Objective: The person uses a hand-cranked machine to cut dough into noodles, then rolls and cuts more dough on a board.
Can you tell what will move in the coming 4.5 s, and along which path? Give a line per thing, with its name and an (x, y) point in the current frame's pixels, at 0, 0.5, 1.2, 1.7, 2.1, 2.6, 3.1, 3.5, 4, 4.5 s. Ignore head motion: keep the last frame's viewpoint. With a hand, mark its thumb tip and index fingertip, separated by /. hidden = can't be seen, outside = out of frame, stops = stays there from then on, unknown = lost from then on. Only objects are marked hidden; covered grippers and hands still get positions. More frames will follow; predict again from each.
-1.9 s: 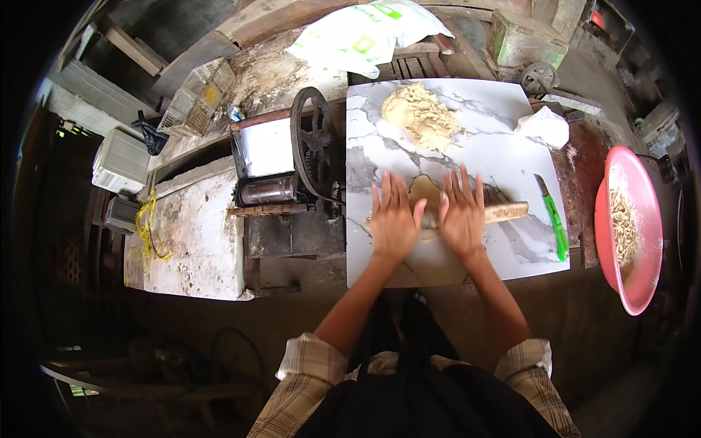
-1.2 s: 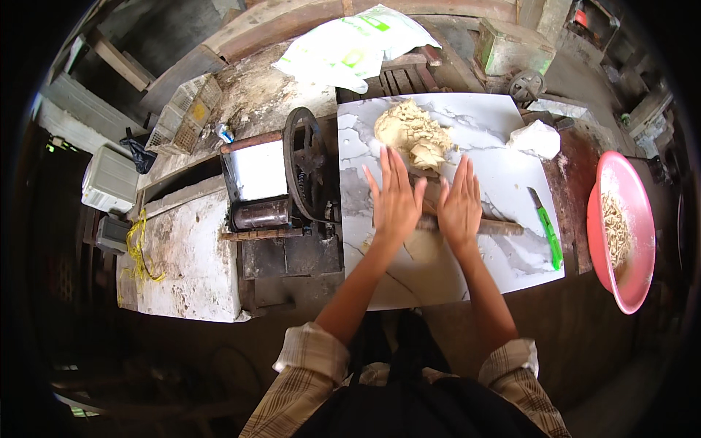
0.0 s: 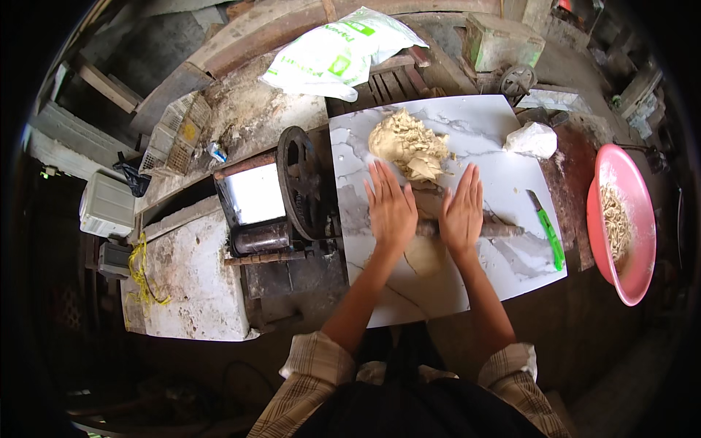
wooden rolling pin: (447, 228) (445, 240) (445, 244) (435, 255) (434, 246) (428, 225) (434, 227) (437, 259) (437, 244) (437, 219)
left hand: (409, 189)/(382, 166) (409, 218)/(388, 191) (410, 255)/(406, 237) (405, 246)/(387, 221) (400, 224)/(373, 202) (393, 182)/(365, 161) (402, 187)/(378, 161) (409, 252)/(390, 221) (410, 224)/(391, 196) (415, 176)/(390, 151)
right hand: (449, 194)/(469, 169) (444, 223)/(461, 195) (444, 234)/(452, 231) (433, 236)/(436, 210) (433, 213)/(450, 181) (444, 179)/(465, 158) (452, 191)/(466, 168) (450, 249)/(458, 223) (449, 233)/(460, 209) (455, 191)/(467, 170)

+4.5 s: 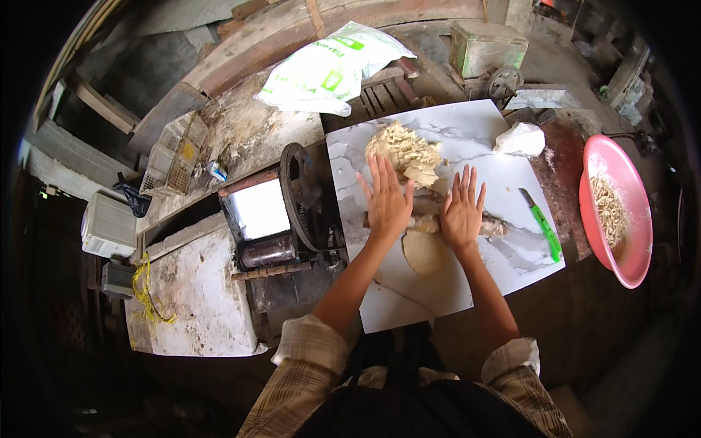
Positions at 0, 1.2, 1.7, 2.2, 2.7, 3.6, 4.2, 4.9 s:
wooden rolling pin: (435, 223) (439, 261) (483, 200) (500, 211) (500, 204) stops
green-handled knife: (542, 223) (542, 223) (542, 223) (533, 216) (534, 207) (452, 223) (460, 221) (474, 217)
left hand: (411, 184)/(386, 161) (408, 273)/(407, 245) (482, 207)/(480, 180) (516, 205)/(509, 182) (515, 191)/(504, 158) (411, 268)/(405, 245) (412, 263)/(406, 240) (408, 232)/(400, 221)
right hand: (450, 195)/(460, 174) (459, 270)/(459, 247) (490, 228)/(502, 216) (525, 216)/(537, 205) (522, 210)/(523, 206) (440, 230)/(416, 225) (449, 230)/(426, 226) (476, 218)/(463, 197)

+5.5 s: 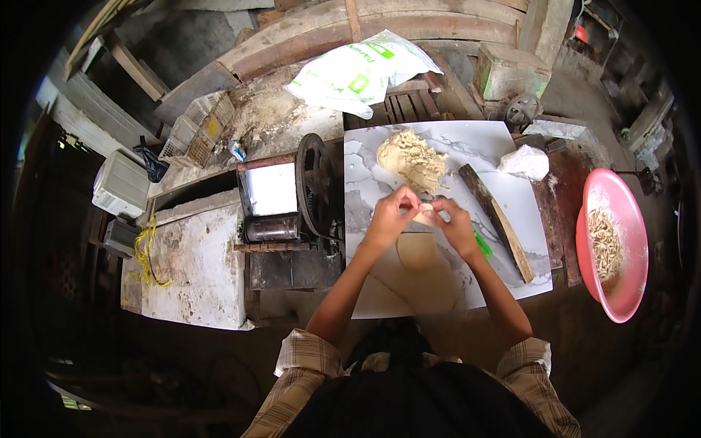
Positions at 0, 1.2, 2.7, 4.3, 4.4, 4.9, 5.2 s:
green-handled knife: (471, 230) (462, 232) (426, 283) (485, 271) stops
small dough offcut: (425, 214) (426, 182) hidden hidden hidden hidden hidden
left hand: (419, 206)/(413, 202) (424, 252)/(425, 221) (424, 244)/(432, 216) (440, 233)/(437, 226) (443, 216)/(439, 210) (426, 229)/(424, 223) (429, 244)/(428, 237)
right hand: (425, 213)/(428, 201) (459, 243)/(465, 223) (435, 282)/(440, 248) (436, 247)/(438, 234) (436, 239)/(437, 230) (431, 241)/(432, 235) (435, 242)/(439, 239)

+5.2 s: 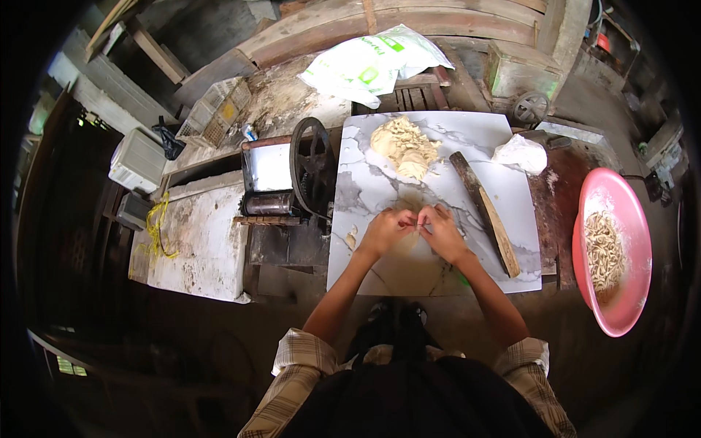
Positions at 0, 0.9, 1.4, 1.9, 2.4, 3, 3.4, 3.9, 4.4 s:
green-handled knife: (452, 263) (452, 263) (452, 263) (444, 232) (395, 243) (392, 252) (405, 285) (460, 225) (452, 230)
left hand: (414, 228)/(414, 222) (411, 175)/(415, 156) (422, 188)/(421, 161) (383, 237)/(382, 215) (382, 240)/(390, 215) (381, 239)/(389, 215) (390, 231)/(389, 216) (388, 231)/(385, 218) (407, 161)/(407, 150)
right hand: (420, 227)/(423, 224) (425, 178)/(420, 157) (447, 198)/(450, 174) (441, 239)/(446, 223) (398, 246)/(400, 213) (393, 263)/(399, 228) (405, 287)/(411, 256) (456, 216)/(464, 193) (412, 178)/(421, 166)

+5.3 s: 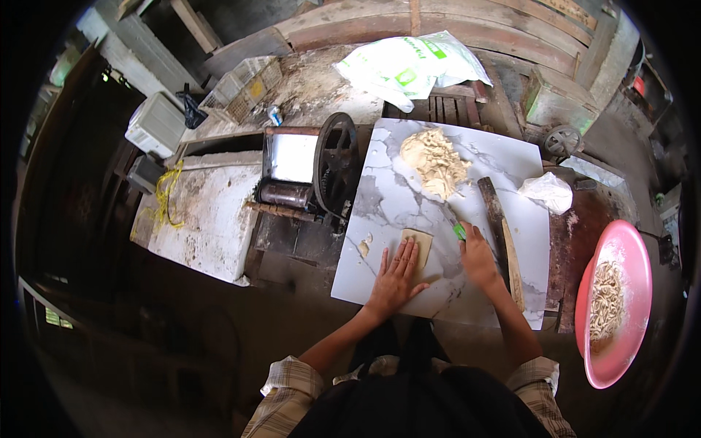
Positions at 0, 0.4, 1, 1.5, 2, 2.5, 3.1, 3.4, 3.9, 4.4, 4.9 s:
green-handled knife: (463, 234) (447, 263) (448, 265) (468, 271) (464, 244) (459, 253) stops
left hand: (427, 285)/(415, 245) (419, 309)/(405, 270) (421, 306)/(404, 270) (418, 303)/(404, 269) (406, 266)/(405, 257) (397, 258)/(396, 253) (420, 244)/(418, 234) (410, 269)/(408, 260) (422, 231)/(420, 225) (437, 174)/(422, 169) (406, 249)/(414, 230)
right hand: (463, 243)/(464, 223) (447, 268)/(422, 248) (437, 267)/(414, 252) (465, 275)/(440, 261) (461, 246)/(457, 224) (415, 271)/(418, 263) (437, 232)/(439, 228) (418, 272)/(421, 265) (430, 242)/(432, 237) (442, 178)/(457, 164) (421, 254)/(422, 226)

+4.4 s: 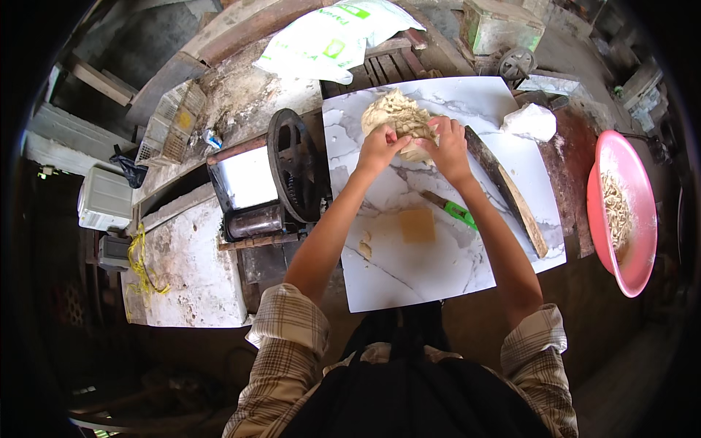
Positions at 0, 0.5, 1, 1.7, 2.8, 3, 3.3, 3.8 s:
flat dough sheet: (416, 226) (415, 223) (417, 224) (419, 228) (578, 259) (625, 286) (657, 292) (666, 244)
left hand: (412, 140)/(394, 139) (409, 232)/(411, 209) (413, 221)/(415, 196) (415, 219)/(417, 191) (577, 245)/(569, 224) (628, 276)/(624, 260) (660, 288)/(658, 274) (669, 238)/(666, 225)
right hand: (420, 142)/(431, 123) (426, 230)/(418, 202) (429, 220)/(425, 199) (430, 220)/(430, 212) (591, 246)/(583, 243) (634, 276)/(628, 271) (659, 290)/(660, 281) (664, 248)/(674, 222)

